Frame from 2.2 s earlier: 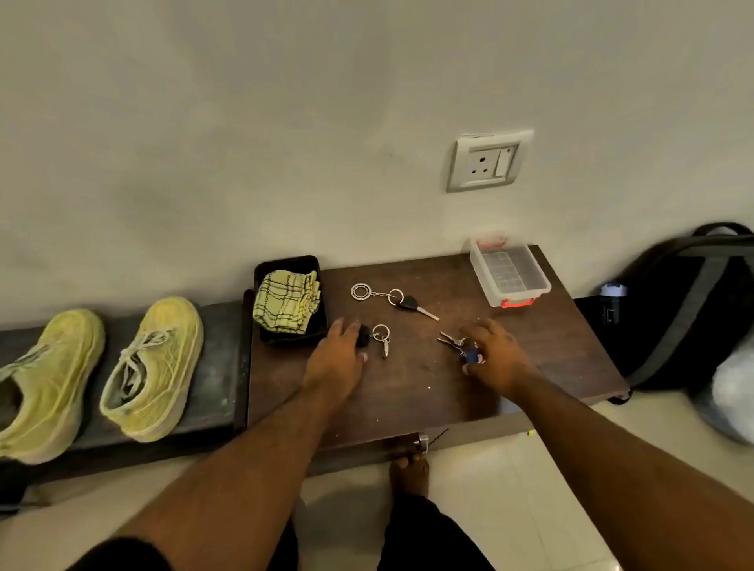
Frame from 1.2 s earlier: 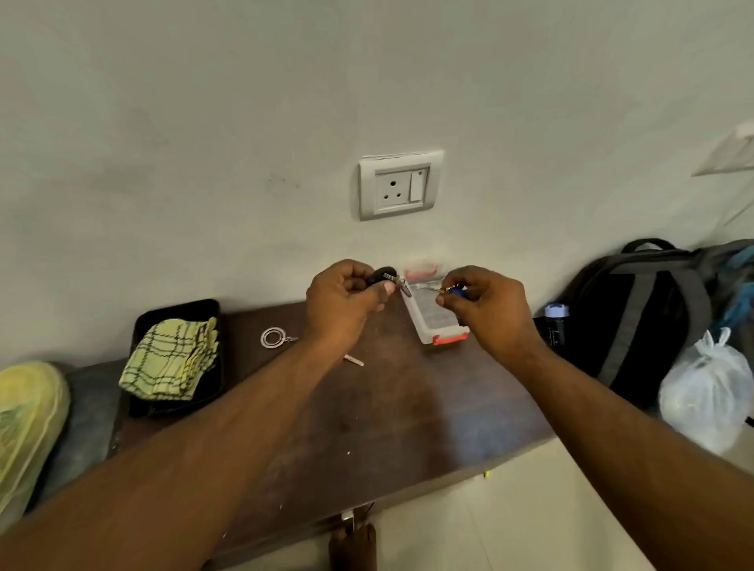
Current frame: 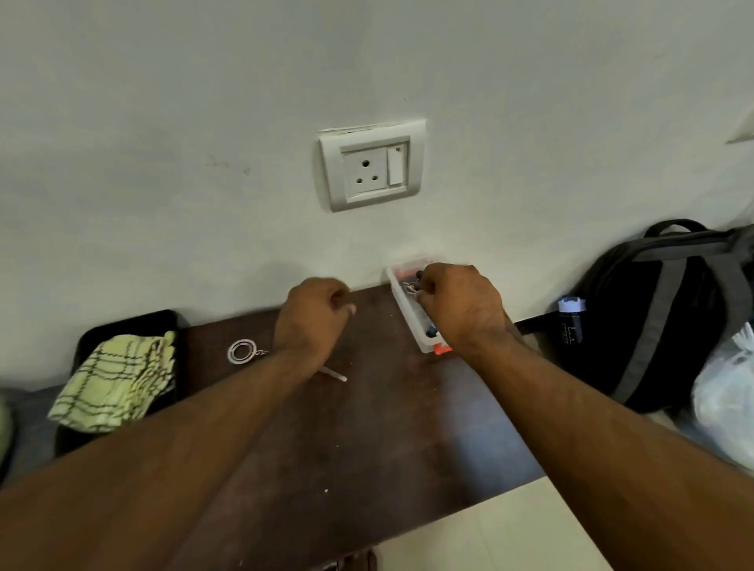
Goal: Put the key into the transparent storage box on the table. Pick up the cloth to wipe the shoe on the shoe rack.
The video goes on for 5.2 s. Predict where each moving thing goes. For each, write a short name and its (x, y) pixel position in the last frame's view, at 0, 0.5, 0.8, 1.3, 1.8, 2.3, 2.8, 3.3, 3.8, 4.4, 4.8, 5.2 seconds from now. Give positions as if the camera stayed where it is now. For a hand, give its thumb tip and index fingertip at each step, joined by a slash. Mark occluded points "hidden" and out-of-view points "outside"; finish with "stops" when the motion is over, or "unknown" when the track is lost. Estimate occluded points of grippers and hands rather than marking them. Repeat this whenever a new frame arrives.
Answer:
black-headed key with round metal keychain: (262, 353) (265, 359) (265, 357) (381, 300) (421, 296) (415, 296) (394, 299) (357, 339) hidden hidden hidden hidden
yellow checked cloth: (115, 380) (115, 380) (115, 380) (115, 380) (115, 380) (115, 380) (115, 380) (115, 380) (112, 381) outside outside outside
left hand: (354, 307)/(348, 291) (284, 419)/(262, 387) (280, 419)/(263, 383) (363, 399)/(339, 360) (409, 382)/(384, 335) (407, 379)/(382, 337) (364, 392)/(347, 364) (49, 505)/(49, 439) (51, 474)/(66, 419) outside outside outside
right hand: (423, 285)/(424, 286) (288, 365)/(285, 336) (292, 367)/(286, 347) (393, 290)/(393, 263) (429, 291)/(427, 269) (412, 301)/(412, 282) (411, 293)/(400, 292) (128, 407)/(137, 377) (117, 428)/(104, 382) outside outside outside

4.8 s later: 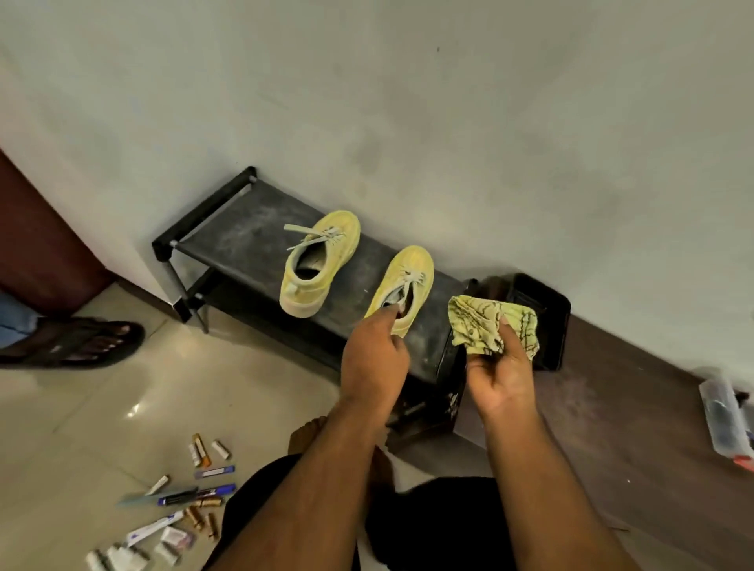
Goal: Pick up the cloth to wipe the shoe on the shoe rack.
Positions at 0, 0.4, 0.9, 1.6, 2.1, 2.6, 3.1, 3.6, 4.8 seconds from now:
yellow checked cloth: (491, 326) (477, 308) (513, 333) (468, 321) (437, 350) (427, 354) (448, 339) (430, 352) (442, 354)
yellow sneaker: (403, 290) (404, 284) (412, 315) (416, 354) (419, 343) (422, 321) (421, 327) (422, 320) (425, 322)
left hand: (391, 328)/(397, 297) (418, 303)/(408, 308) (412, 295)/(411, 303) (426, 331)/(422, 337) (426, 328)/(428, 328) (419, 312)/(422, 309) (423, 313)/(424, 311) (422, 312)/(424, 310) (429, 313)/(430, 312)
right hand: (497, 316)/(496, 309) (493, 296)/(481, 287) (529, 319)/(519, 303) (464, 325)/(465, 302) (443, 365)/(434, 331) (423, 375)/(418, 340) (448, 350)/(441, 329) (423, 366)/(417, 343) (441, 365)/(429, 345)

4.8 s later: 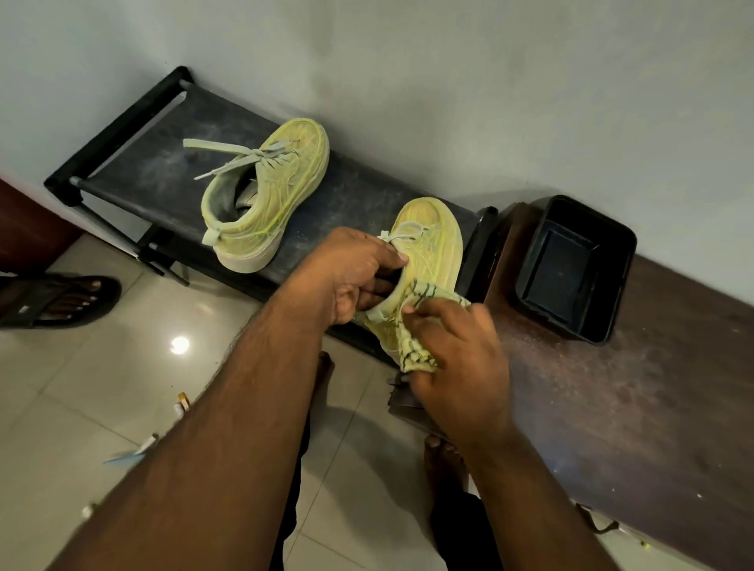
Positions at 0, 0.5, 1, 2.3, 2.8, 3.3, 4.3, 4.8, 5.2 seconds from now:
yellow checked cloth: (423, 326) (437, 330) (439, 331) (438, 343) (402, 337) (438, 322) (441, 323) (411, 342) (411, 319)
right hand: (417, 345)/(405, 313) (426, 364)/(410, 339) (422, 360)/(408, 341) (434, 363)/(416, 332) (392, 335)/(397, 305) (428, 321)/(432, 293) (437, 318)/(433, 291) (403, 330)/(407, 311) (413, 318)/(408, 298)

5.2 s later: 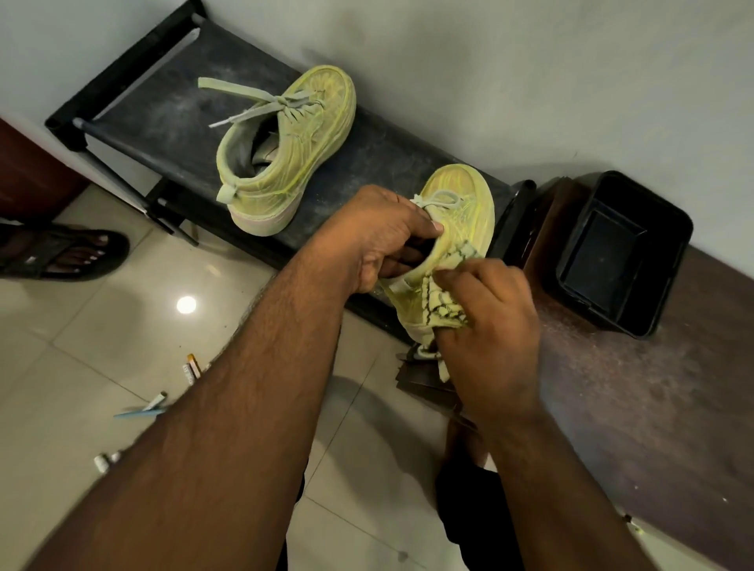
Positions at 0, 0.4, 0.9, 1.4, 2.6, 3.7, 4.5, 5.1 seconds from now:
yellow checked cloth: (442, 299) (482, 297) (454, 325) (425, 341) (471, 321) (471, 287) (493, 280) (416, 294)
yellow sneaker: (443, 246) (439, 250) (433, 245) (432, 247) (434, 248) (406, 274) stops
left hand: (439, 231)/(442, 232) (438, 233)/(438, 229) (414, 228)/(418, 229) (414, 230)/(418, 230) (424, 233)/(428, 231) (390, 231)/(371, 228) (372, 229)/(366, 224) (378, 235)/(360, 228)
right hand: (446, 298)/(439, 276) (474, 331)/(453, 314) (439, 358)/(424, 346) (425, 347)/(416, 320) (472, 280)/(484, 266) (470, 317)/(444, 296) (490, 308)/(464, 275) (417, 332)/(384, 307)

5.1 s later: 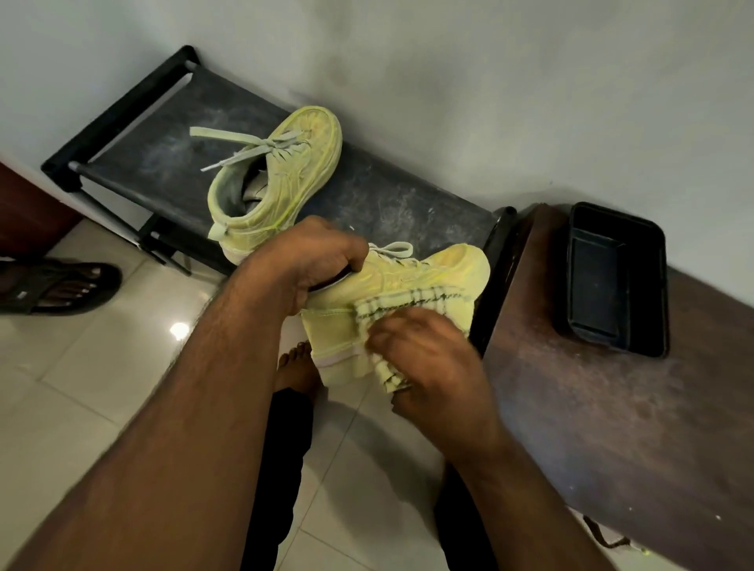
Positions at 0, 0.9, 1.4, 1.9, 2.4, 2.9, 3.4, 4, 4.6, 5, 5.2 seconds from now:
yellow checked cloth: (403, 323) (449, 299) (412, 323) (419, 352) (441, 353) (414, 359) (413, 357) (451, 341) (422, 314) (434, 309) (444, 311)
yellow sneaker: (392, 299) (393, 315) (391, 307) (395, 309) (400, 316) (400, 312) (400, 311) (404, 316) (400, 313) (393, 305) (394, 301)
left hand: (364, 267)/(347, 260) (374, 267)/(380, 274) (369, 260)/(372, 265) (379, 269)/(381, 275) (383, 270)/(389, 278) (384, 271)/(390, 273) (384, 271)/(389, 277) (392, 279)/(399, 289) (399, 284)/(395, 295) (395, 271)/(393, 271) (389, 277)/(403, 242)
right hand: (405, 360)/(372, 337) (440, 340)/(417, 292) (397, 359)/(379, 327) (416, 338)/(409, 306) (442, 325)/(434, 298) (414, 345)/(406, 310) (416, 347)/(409, 311) (461, 326)/(451, 289) (435, 339)/(406, 292) (449, 327)/(416, 288) (458, 334)/(429, 289)

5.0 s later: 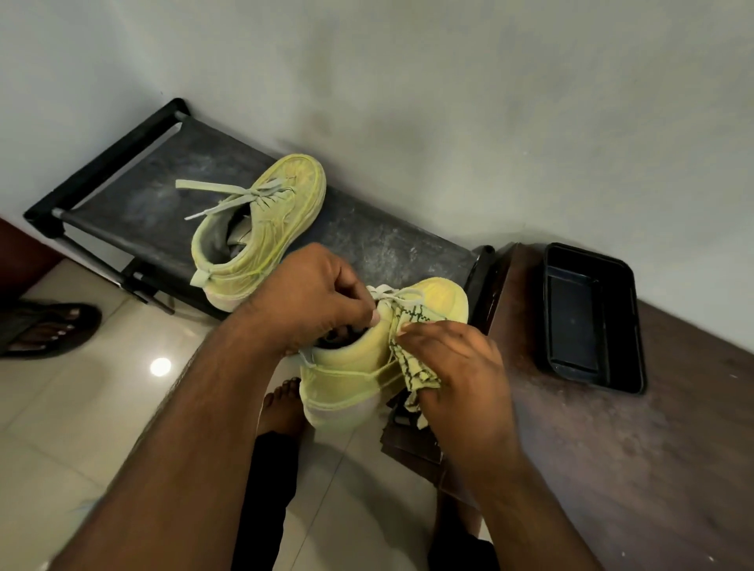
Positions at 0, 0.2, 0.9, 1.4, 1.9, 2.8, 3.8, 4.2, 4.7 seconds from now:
yellow checked cloth: (416, 353) (426, 354) (413, 358) (433, 343) (401, 352) (401, 353) (412, 357) (421, 346) (411, 368)
yellow sneaker: (376, 350) (377, 346) (364, 351) (361, 344) stops
left hand: (376, 316)/(375, 316) (371, 321)/(384, 287) (355, 305)/(379, 292) (350, 291)/(372, 279) (346, 290)/(374, 283) (351, 287)/(375, 281) (352, 290)/(374, 278) (350, 288)/(371, 275) (355, 286)/(371, 272)
right hand: (430, 372)/(398, 332) (441, 377)/(411, 332) (423, 376)/(391, 343) (442, 374)/(411, 339) (401, 374)/(373, 346) (403, 392)/(386, 333) (425, 373)/(407, 316) (435, 372)/(423, 301) (426, 362)/(424, 297)

